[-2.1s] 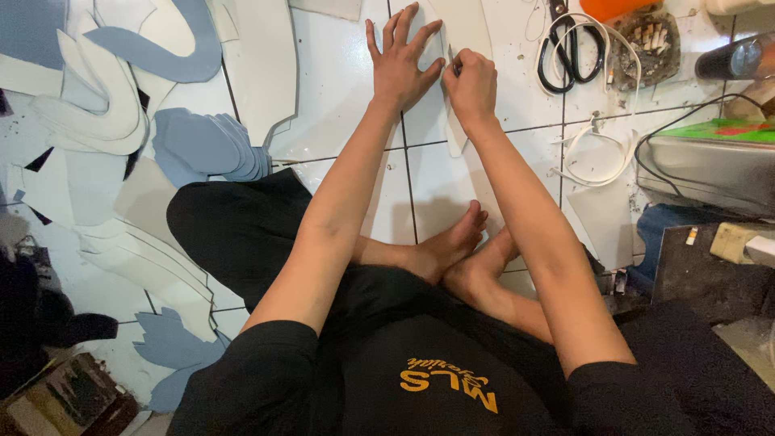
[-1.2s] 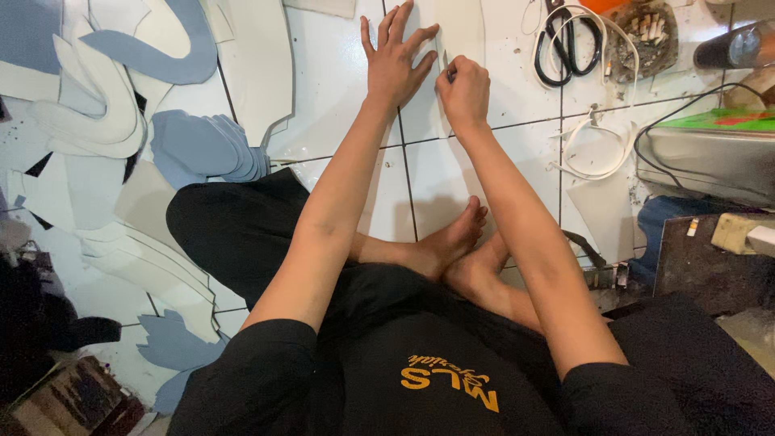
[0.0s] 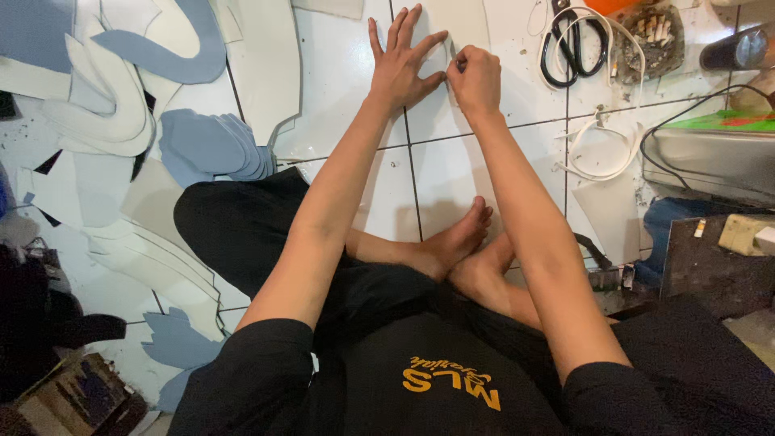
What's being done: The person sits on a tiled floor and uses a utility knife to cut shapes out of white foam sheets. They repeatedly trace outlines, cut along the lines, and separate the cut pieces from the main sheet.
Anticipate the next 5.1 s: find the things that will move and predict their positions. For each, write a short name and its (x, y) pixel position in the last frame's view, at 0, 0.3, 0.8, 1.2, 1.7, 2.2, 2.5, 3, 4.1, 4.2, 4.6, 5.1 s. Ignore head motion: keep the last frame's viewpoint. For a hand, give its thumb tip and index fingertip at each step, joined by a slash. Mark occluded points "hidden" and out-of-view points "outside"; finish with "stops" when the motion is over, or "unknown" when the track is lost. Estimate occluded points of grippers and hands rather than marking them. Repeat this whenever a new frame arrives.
black utility knife: (458, 61) (457, 67) (452, 84) (454, 88) (458, 100) (463, 120) (509, 94) (504, 125) (504, 135) stops
white foam panel: (461, 27) (462, 28) (462, 33) (462, 35) (464, 38) (465, 39) (459, 31) (419, 30) (436, 226) (437, 224) (364, 167) (131, 192)
thin white foam strip: hidden hidden hidden hidden hidden hidden hidden hidden hidden hidden (483, 73) (620, 73)
left hand: (443, 73)/(446, 36) (439, 68)/(444, 37) (440, 65)/(445, 37) (438, 78)/(448, 33) (440, 78)/(446, 33) (439, 79)/(447, 34) (459, 89)/(430, 46) (380, 64)/(360, 58) (419, 193)/(422, 192) (424, 195)/(425, 191) (231, 163)/(226, 157) outside
right hand: (457, 64)/(457, 68) (456, 70)/(456, 78) (449, 89)/(449, 95) (454, 93)/(456, 98) (458, 105)/(461, 110) (463, 123)/(467, 127) (503, 92)/(503, 95) (508, 89)/(526, 84) (442, 183)/(439, 191) (442, 181)/(440, 191) (551, 93)/(555, 84) (772, 66)/(743, 81)

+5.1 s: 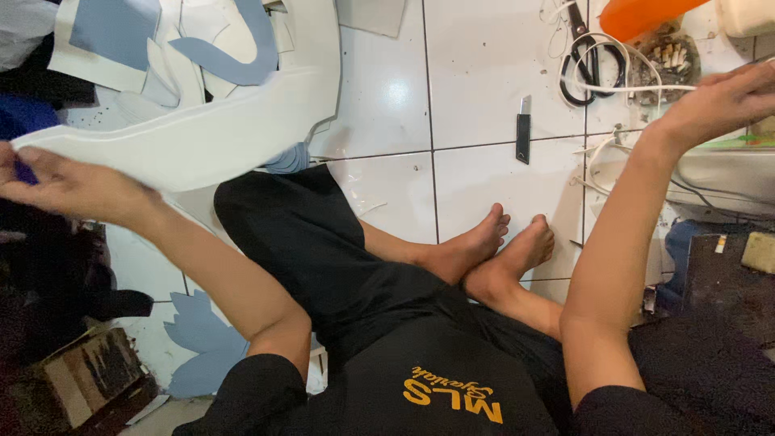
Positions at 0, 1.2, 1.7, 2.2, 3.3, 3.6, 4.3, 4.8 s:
black utility knife: (523, 131) (523, 131) (523, 131) (519, 127) (529, 118) (533, 116) (524, 53) (470, 10)
white foam panel: (200, 139) (379, 138) (134, 228) (175, 233) (191, 247) stops
white foam panel: (315, 39) (315, 39) (315, 39) (315, 39) (313, 27) (314, 19) (473, 85) (464, 74)
thin white foam strip: (636, 88) (615, 120) stops
left hand: (19, 156)/(4, 150) (359, 116)/(363, 111) (128, 235)/(128, 223) (206, 232)/(159, 247) (330, 52)/(297, 41) (320, 54)/(295, 42) (439, 55)/(445, 31) (452, 40)/(454, 18)
right hand: outside/(749, 86) (401, 190)/(401, 181) (534, 94)/(538, 92) (508, 124)/(549, 108) (522, 121)/(537, 119) (525, 116)/(540, 118) (518, 66)/(515, 68) (466, 31)/(471, 37)

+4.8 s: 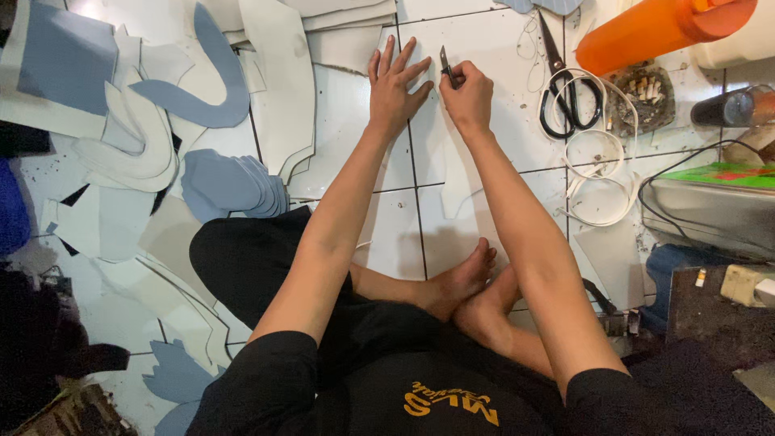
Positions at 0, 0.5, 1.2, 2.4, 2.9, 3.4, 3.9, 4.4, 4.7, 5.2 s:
black utility knife: (449, 71) (437, 67) (436, 64) (436, 67) (437, 77) (440, 92) (451, 92) (478, 91) (478, 81) (450, 60)
white foam panel: (446, 127) (435, 125) (434, 127) (435, 129) (436, 130) (438, 137) (443, 131) (445, 113) (449, 109) (446, 107)
left hand: (431, 83)/(431, 61) (429, 79)/(429, 63) (431, 78)/(427, 64) (429, 77)/(429, 52) (428, 80)/(428, 53) (421, 78)/(429, 54) (433, 86)/(430, 54) (438, 123)/(428, 100) (438, 120)/(433, 82) (436, 111)/(437, 74)
right hand: (445, 76)/(450, 82) (436, 68)/(439, 75) (434, 66)/(439, 74) (438, 74)/(441, 79) (436, 83)/(442, 90) (442, 101)/(446, 107) (448, 96)/(451, 104) (471, 92)/(475, 100) (474, 85)/(477, 94) (447, 62)/(450, 67)

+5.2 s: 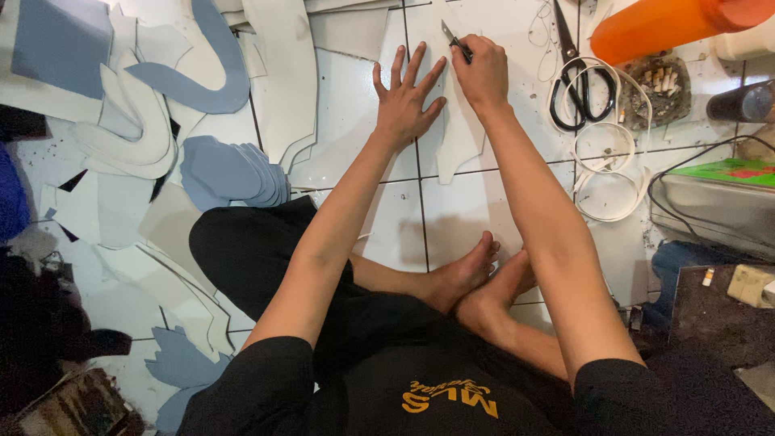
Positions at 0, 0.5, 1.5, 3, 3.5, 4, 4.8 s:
black utility knife: (459, 45) (453, 46) (449, 45) (454, 67) (453, 70) (455, 91) (458, 120)
white foam panel: (453, 94) (451, 94) (452, 101) (457, 82) (456, 82) (461, 74) (465, 83)
right hand: (455, 47)/(457, 52) (451, 49)/(454, 55) (450, 48)/(458, 59) (453, 70)/(459, 83) (456, 76)/(459, 87) (456, 95)/(460, 105) (458, 121)/(462, 131)

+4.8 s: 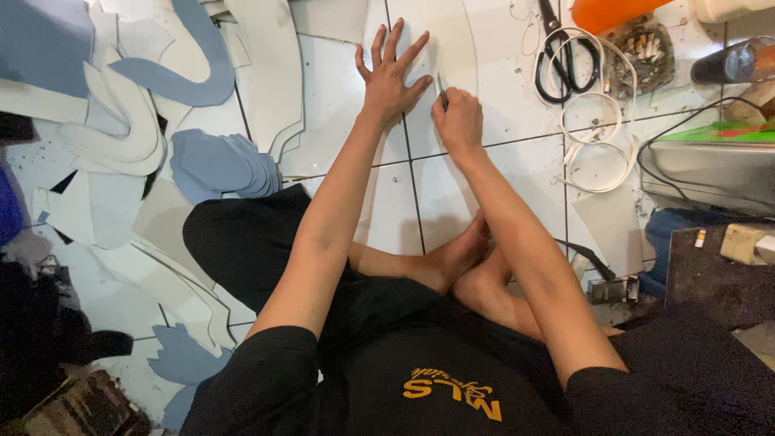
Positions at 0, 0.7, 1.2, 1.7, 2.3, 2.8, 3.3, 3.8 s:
black utility knife: (443, 97) (446, 84) (447, 97) (450, 107) (455, 118) (469, 136) (525, 115) (527, 140)
white foam panel: (447, 58) (447, 54) (450, 54) (451, 52) (451, 51) (451, 52) (438, 43) (407, 179)
left hand: (430, 80)/(427, 36) (431, 94)/(431, 55) (438, 92)/(434, 55) (435, 87)/(435, 54) (436, 94)/(435, 54) (436, 94)/(435, 51) (414, 98)/(393, 68) (393, 160)/(390, 138)
right hand: (444, 99)/(448, 109) (447, 88)/(453, 98) (447, 99)/(452, 116) (451, 111)/(456, 120) (458, 123)/(463, 128) (468, 138)/(476, 147) (520, 120)/(542, 110) (442, 161)/(446, 156)

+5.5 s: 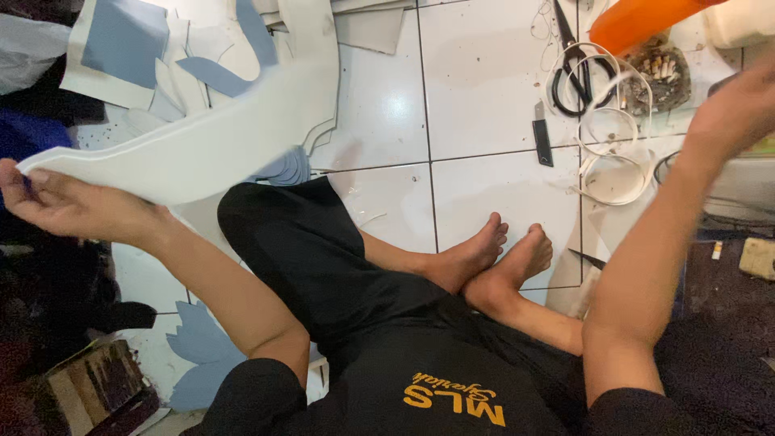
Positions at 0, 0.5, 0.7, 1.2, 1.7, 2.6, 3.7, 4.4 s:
black utility knife: (541, 136) (541, 136) (541, 136) (541, 136) (541, 136) (541, 136) (533, 115) (490, 25)
white foam panel: (212, 148) (434, 119) (468, 87) (406, 127) (132, 255) (180, 246) (192, 252) (192, 252)
white foam panel: (310, 42) (310, 42) (310, 42) (310, 42) (310, 42) (310, 42) (403, 61) (460, 116)
thin white foam strip: hidden hidden hidden (506, 168) (506, 168) (489, 180) (530, 199) (530, 199)
left hand: (37, 175)/(14, 162) (368, 176)/(365, 159) (367, 182)/(383, 161) (385, 131)/(384, 122) (105, 255)/(106, 241) (213, 248)/(152, 267) (392, 67)/(395, 66) (449, 131)/(445, 138)
right hand: (745, 83)/(749, 56) (487, 90)/(432, 102) (433, 148)/(435, 124) (407, 182)/(405, 161) (533, 90)/(534, 92) (494, 180)/(514, 165) (529, 121)/(543, 124) (489, 31)/(486, 31)

